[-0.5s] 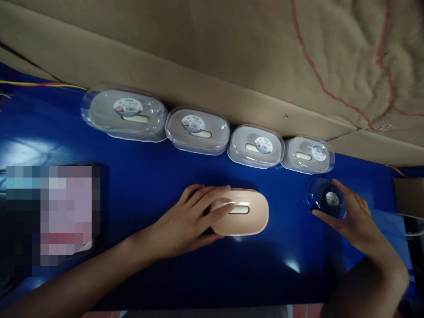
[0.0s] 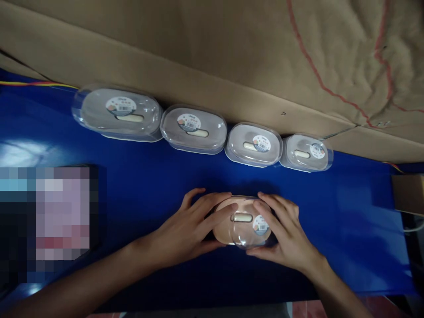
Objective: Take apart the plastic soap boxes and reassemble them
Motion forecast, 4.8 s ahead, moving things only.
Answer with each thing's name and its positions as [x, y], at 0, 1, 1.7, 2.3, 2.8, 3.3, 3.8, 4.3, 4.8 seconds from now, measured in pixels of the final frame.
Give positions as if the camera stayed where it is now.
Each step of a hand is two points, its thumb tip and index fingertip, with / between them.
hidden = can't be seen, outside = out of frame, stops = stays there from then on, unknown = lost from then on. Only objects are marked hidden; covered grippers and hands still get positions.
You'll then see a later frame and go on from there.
left hand: [224, 235]/[236, 207] [226, 239]/[242, 208] [228, 245]/[242, 211] [227, 244]/[237, 204] [229, 244]/[238, 206] [226, 240]/[238, 209] [225, 241]/[239, 209] [225, 237]/[246, 220] [223, 238]/[243, 219]
right hand: [245, 250]/[253, 204] [235, 254]/[240, 212] [239, 259]/[241, 222] [241, 256]/[239, 228] [239, 256]/[239, 224] [240, 256]/[240, 227] [239, 252]/[238, 225] [238, 252]/[240, 224] [245, 255]/[250, 217]

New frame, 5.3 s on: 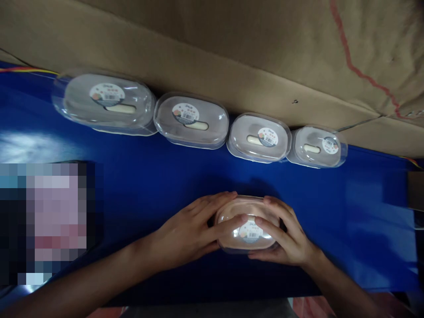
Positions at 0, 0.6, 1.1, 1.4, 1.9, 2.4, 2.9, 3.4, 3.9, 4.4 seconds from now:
peach soap box body: [247, 225] [247, 226] [247, 225] [247, 225] [247, 225] [248, 224] [248, 224] [248, 228] [283, 218] hidden
clear lid with sticker: [248, 225] [248, 226] [248, 225] [247, 225] [248, 224] [249, 224] [249, 223] [249, 224] [285, 211] hidden
clear lid with sticker: [104, 100] [104, 100] [104, 100] [104, 100] [104, 100] [104, 100] [104, 100] [104, 100] [104, 100] [111, 104]
grey slotted soap tray: [109, 108] [109, 108] [109, 108] [109, 108] [109, 108] [109, 108] [109, 108] [109, 108] [109, 108] [118, 115]
left hand: [224, 236]/[245, 219] [226, 237]/[246, 216] [224, 238]/[245, 217] [223, 237]/[245, 216] [224, 237]/[246, 215] [227, 238]/[244, 216] [227, 237]/[246, 213] [229, 239]/[250, 215] [207, 182]/[204, 152] [149, 146]/[121, 103]
right hand: [251, 251]/[254, 221] [251, 255]/[252, 221] [249, 252]/[249, 220] [249, 253]/[250, 218] [249, 254]/[252, 218] [250, 251]/[255, 218] [250, 249]/[255, 217] [250, 241]/[254, 216] [287, 234]/[290, 200] unknown

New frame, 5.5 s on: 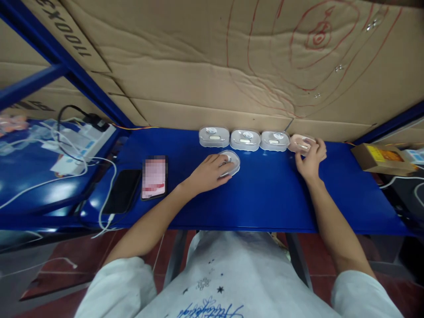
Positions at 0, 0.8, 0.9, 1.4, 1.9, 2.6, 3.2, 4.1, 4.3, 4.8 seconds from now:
clear lid with sticker: [227, 161] [240, 175] [240, 178] [246, 188] [250, 186] [260, 163] [259, 165] [257, 170] stops
grey slotted soap tray: [227, 165] [241, 180] [241, 182] [244, 190] [248, 191] [243, 184] [243, 184] [242, 192] stops
left hand: [228, 172]/[231, 164] [241, 195]/[248, 168] [240, 197]/[250, 173] [240, 208]/[254, 182] [238, 206]/[250, 170] [206, 168]/[206, 152] [178, 165]/[170, 146] [238, 211]/[249, 173] [235, 212]/[244, 168] [233, 213]/[243, 167]
right hand: [298, 153]/[309, 140] [247, 195]/[245, 168] [247, 196]/[244, 171] [247, 206]/[240, 180] [254, 200]/[249, 177] [257, 173]/[260, 156] [258, 176]/[259, 158] [246, 211]/[238, 187] [247, 207]/[238, 189] [246, 204]/[239, 187]

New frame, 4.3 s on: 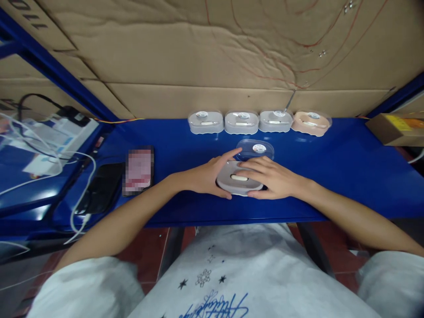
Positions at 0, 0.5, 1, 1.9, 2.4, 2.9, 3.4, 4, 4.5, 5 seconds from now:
clear lid with sticker: [255, 150] [255, 150] [255, 150] [255, 150] [256, 140] stops
grey slotted soap tray: [240, 178] [238, 177] [252, 168] [252, 163] [254, 163] [253, 163] [256, 165] [249, 171] [250, 168] [248, 165]
cream soap box base: hidden [241, 192] [238, 189] [244, 201] [249, 196] [246, 195] [236, 195] [245, 184] [242, 184] [231, 192]
left hand: [233, 203]/[241, 149] [231, 204]/[239, 149] [230, 205]/[239, 153] [229, 214]/[241, 189] [241, 195]/[247, 170] [233, 210]/[247, 159] [223, 201]/[235, 160] [234, 182]/[239, 151] [233, 196]/[239, 151] [235, 210]/[247, 166]
right hand: [247, 196]/[235, 175] [246, 191]/[237, 173] [257, 173]/[248, 167] [254, 169]/[244, 158] [263, 152]/[256, 142] [252, 180]/[245, 167] [259, 179]/[256, 169] [249, 190]/[246, 173] [250, 185]/[247, 169] [248, 182]/[242, 165]

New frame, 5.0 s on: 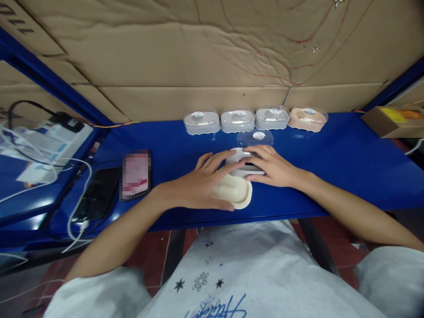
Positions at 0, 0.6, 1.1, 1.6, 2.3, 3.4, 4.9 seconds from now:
clear lid with sticker: [255, 139] [255, 139] [236, 140] [192, 145] [183, 126] stops
grey slotted soap tray: [246, 163] [240, 162] [237, 164] [200, 169] [176, 155] [191, 142] [195, 145]
cream soap box base: [231, 191] [234, 198] [230, 197] [198, 200] [179, 179] [171, 179] [171, 179]
left hand: [235, 208]/[245, 164] [243, 208]/[251, 170] [245, 206]/[251, 174] [212, 201]/[214, 176] [192, 177]/[191, 157] [190, 139]/[189, 129] [192, 143]/[196, 128]
right hand: [246, 180]/[240, 163] [251, 160]/[244, 144] [247, 163]/[236, 147] [206, 165]/[191, 155] [206, 135]/[194, 123] [222, 135]/[212, 119] [224, 132]/[213, 118]

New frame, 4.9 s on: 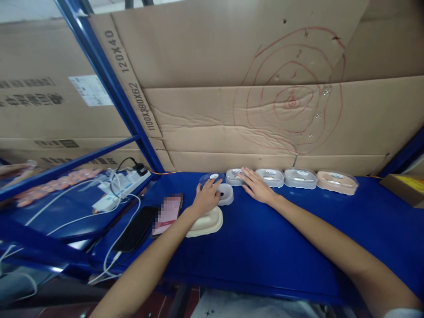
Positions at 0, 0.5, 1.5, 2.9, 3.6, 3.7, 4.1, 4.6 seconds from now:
grey slotted soap tray: [219, 194] [219, 194] [219, 194] [215, 194] [208, 193] stops
clear lid with sticker: [239, 175] [239, 175] [239, 175] [241, 177] [241, 188] [241, 188] [242, 191] [248, 173]
grey soap box body: [239, 178] [239, 178] [239, 178] [241, 182] [241, 193] [241, 194] [241, 198] [247, 208]
left hand: [217, 192]/[221, 180] [217, 191]/[220, 173] [218, 190]/[222, 174] [231, 198]/[227, 183] [239, 204]/[238, 181] [239, 205]/[238, 182] [242, 204]/[237, 179] [240, 221]/[246, 217]
right hand: [244, 186]/[236, 174] [246, 183]/[238, 171] [247, 181]/[238, 171] [241, 186]/[238, 179] [240, 187]/[238, 184] [240, 188]/[238, 182] [240, 200]/[237, 183] [245, 182]/[248, 166]

